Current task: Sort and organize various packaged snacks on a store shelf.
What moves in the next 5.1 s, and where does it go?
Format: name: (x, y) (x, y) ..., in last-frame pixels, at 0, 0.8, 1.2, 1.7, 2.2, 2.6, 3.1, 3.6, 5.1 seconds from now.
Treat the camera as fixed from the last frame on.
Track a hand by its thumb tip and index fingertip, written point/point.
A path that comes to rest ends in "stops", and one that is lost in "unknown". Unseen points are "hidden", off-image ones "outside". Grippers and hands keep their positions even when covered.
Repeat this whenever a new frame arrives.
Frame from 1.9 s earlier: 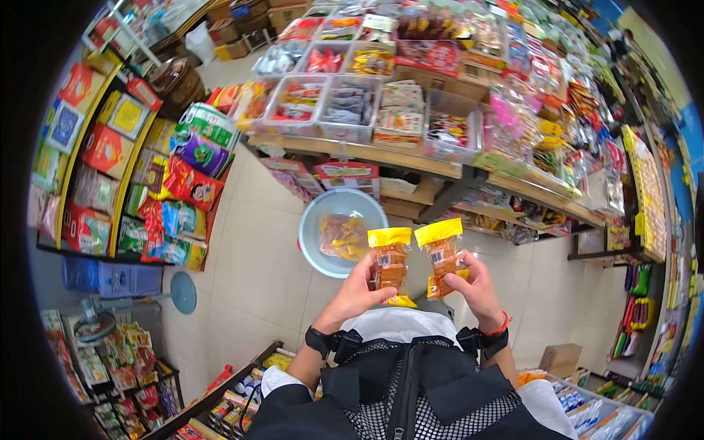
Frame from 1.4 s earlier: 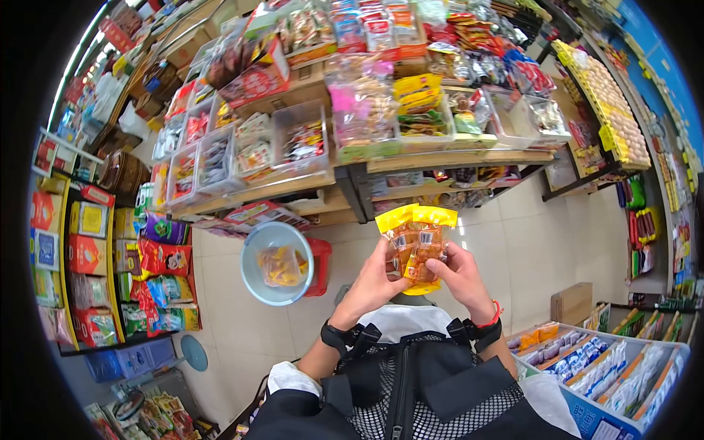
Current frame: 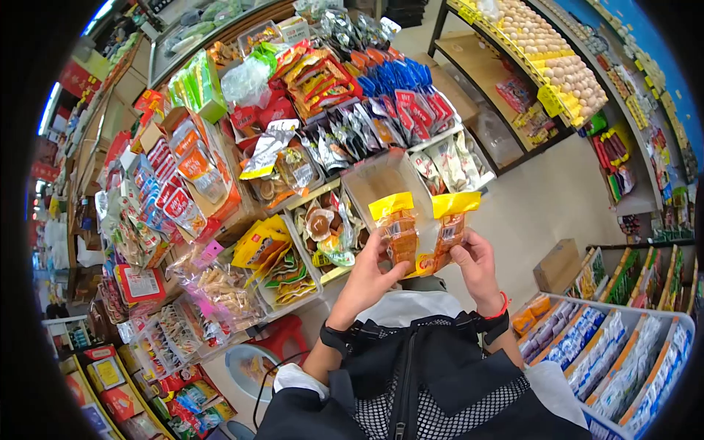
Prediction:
bunch of yellow-edged snack packets: (421, 234) (418, 205) (415, 210) (404, 210) (392, 191) (385, 224) (388, 229) (397, 236) (397, 236)
left hand: (408, 265)/(391, 223) (440, 239)/(403, 201) (422, 227)/(402, 207) (409, 225)/(396, 213) (400, 222)/(382, 205) (375, 264)/(372, 250) (381, 262)/(378, 250) (354, 311)/(353, 303) (291, 412)/(289, 407)
right hand: (452, 249)/(445, 233) (430, 192)/(439, 209) (426, 206)/(434, 217) (424, 220)/(430, 222) (406, 210)/(400, 187) (403, 218)/(396, 212) (405, 224)/(399, 224) (402, 225)/(398, 229) (271, 368)/(273, 364)

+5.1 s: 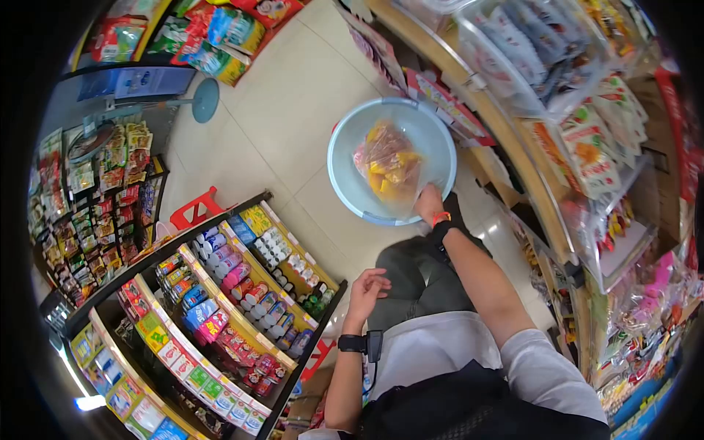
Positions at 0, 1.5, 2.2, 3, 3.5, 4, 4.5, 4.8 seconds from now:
bunch of yellow-edged snack packets: hidden (434, 231) (370, 408) (505, 437) (538, 422) (597, 393) (618, 374) (626, 395)
left hand: (379, 280)/(384, 271) (316, 235)/(320, 219) (338, 415)/(381, 381) (498, 439)/(520, 417) (537, 422)/(550, 407) (601, 396)/(608, 381) (617, 392)/(627, 371) (618, 398)/(633, 378)
right hand: (414, 192)/(418, 190) (434, 215)/(437, 210) (378, 427)/(400, 410) outside/(522, 438) (540, 431)/(550, 421) (587, 410)/(594, 402) (622, 371)/(624, 365) (629, 401)/(632, 395)

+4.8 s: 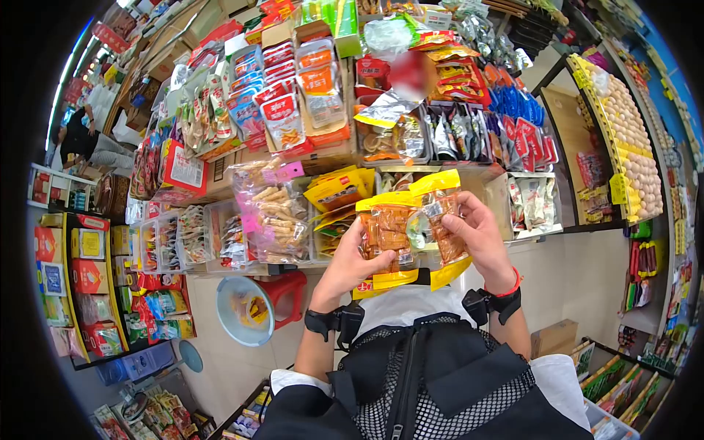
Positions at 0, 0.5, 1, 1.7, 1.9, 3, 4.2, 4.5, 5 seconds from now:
bunch of yellow-edged snack packets: (411, 231) (429, 232) (435, 234) (469, 204) (469, 205) (490, 208) (464, 215) stops
left hand: (397, 253)/(386, 218) (431, 248)/(418, 207) (448, 241)/(440, 207) (479, 235)/(457, 191) (480, 235)/(459, 190) (490, 195)/(490, 190) (412, 228)/(415, 225) (413, 234)/(416, 232) (407, 236)/(411, 235)
right hand: (446, 215)/(445, 205) (481, 262)/(471, 242) (472, 249)/(462, 221) (489, 217)/(487, 186) (495, 216)/(484, 194) (506, 215)/(503, 199) (480, 227)/(480, 207) (473, 229)/(474, 209) (460, 210)/(474, 202)

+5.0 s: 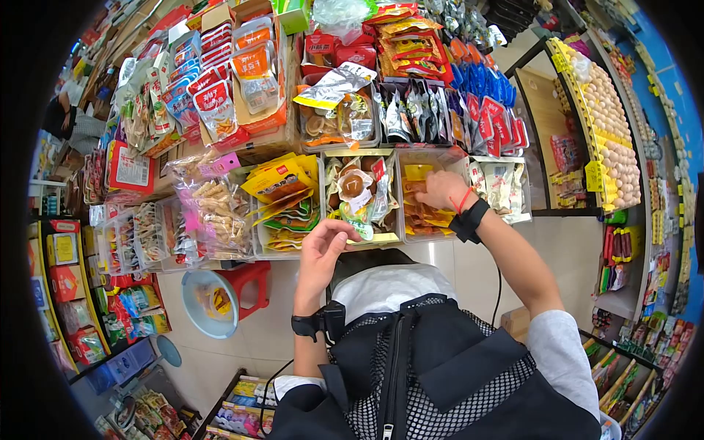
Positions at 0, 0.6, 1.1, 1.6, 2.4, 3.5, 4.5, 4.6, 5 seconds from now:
bunch of yellow-edged snack packets: (420, 196) (420, 204) (420, 213) (424, 212) (430, 218) stops
left hand: (346, 232)/(351, 231) (335, 232)/(340, 229) (327, 233)/(333, 230) (295, 255)/(300, 252) (248, 301)/(253, 297) (222, 318)/(218, 314) (205, 337)/(207, 327) stops
right hand: (415, 197)/(431, 187) (429, 204)/(425, 192) (434, 222)/(425, 203) (434, 210)/(419, 200) (440, 200)/(436, 200) (225, 306)/(225, 303) (222, 305)/(221, 298) (224, 308)/(224, 302) (216, 320)/(216, 315)

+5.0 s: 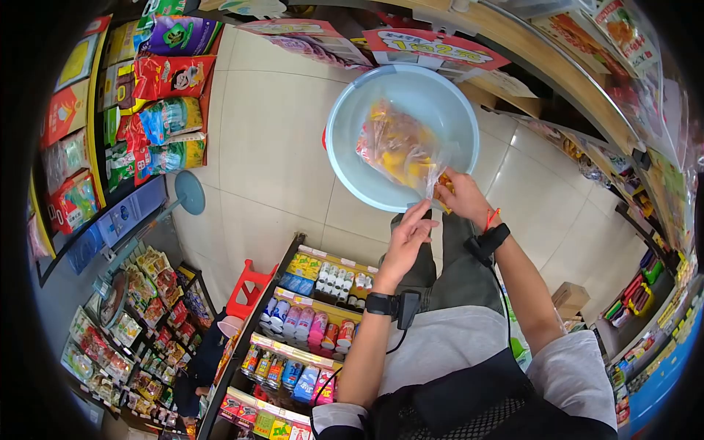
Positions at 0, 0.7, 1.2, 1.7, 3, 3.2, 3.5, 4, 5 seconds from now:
bunch of yellow-edged snack packets: (440, 187) (450, 185) (502, 263) (442, 427) (661, 344) (663, 332) (683, 310) hidden (699, 233)
left hand: (427, 224)/(431, 201) (429, 236)/(430, 213) (397, 292)/(408, 268) (406, 409)/(430, 373) (655, 346)/(663, 323) (663, 335)/(672, 306) (679, 305)/(687, 282) unknown
right hand: (442, 186)/(438, 174) (457, 191)/(460, 181) (514, 269)/(517, 251) (487, 431)/(481, 404) (653, 350)/(659, 339) (655, 335)/(660, 325) (677, 321)/(680, 311) unknown

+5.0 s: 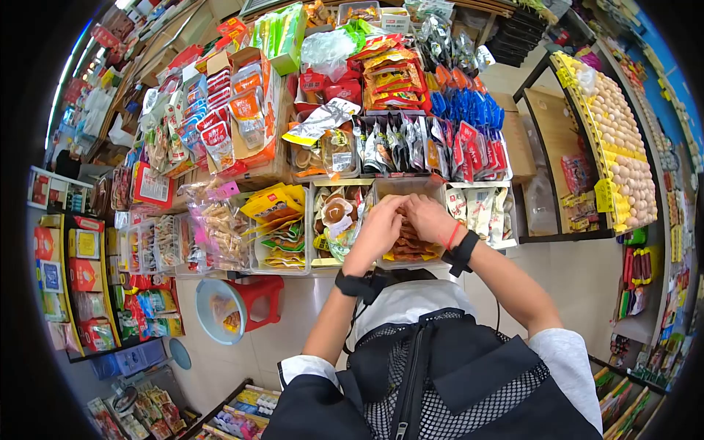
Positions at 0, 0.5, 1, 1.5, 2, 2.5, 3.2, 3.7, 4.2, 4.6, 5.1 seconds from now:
left hand: (399, 216)/(407, 197) (402, 209)/(406, 205) (405, 215)/(407, 207) (377, 255)/(380, 247) (312, 368)/(318, 366) (299, 378)/(303, 375) (229, 357)/(229, 352) (221, 338)/(220, 330) (218, 339)/(217, 332) stops
right hand: (416, 217)/(409, 205) (422, 225)/(419, 215) (462, 212)/(447, 208) (450, 277)/(445, 280) (424, 314)/(424, 317) (352, 308)/(351, 312) (235, 320)/(237, 320) (237, 323)/(238, 320) (236, 321)/(239, 319) (232, 318)/(235, 314) (222, 314)/(222, 317)

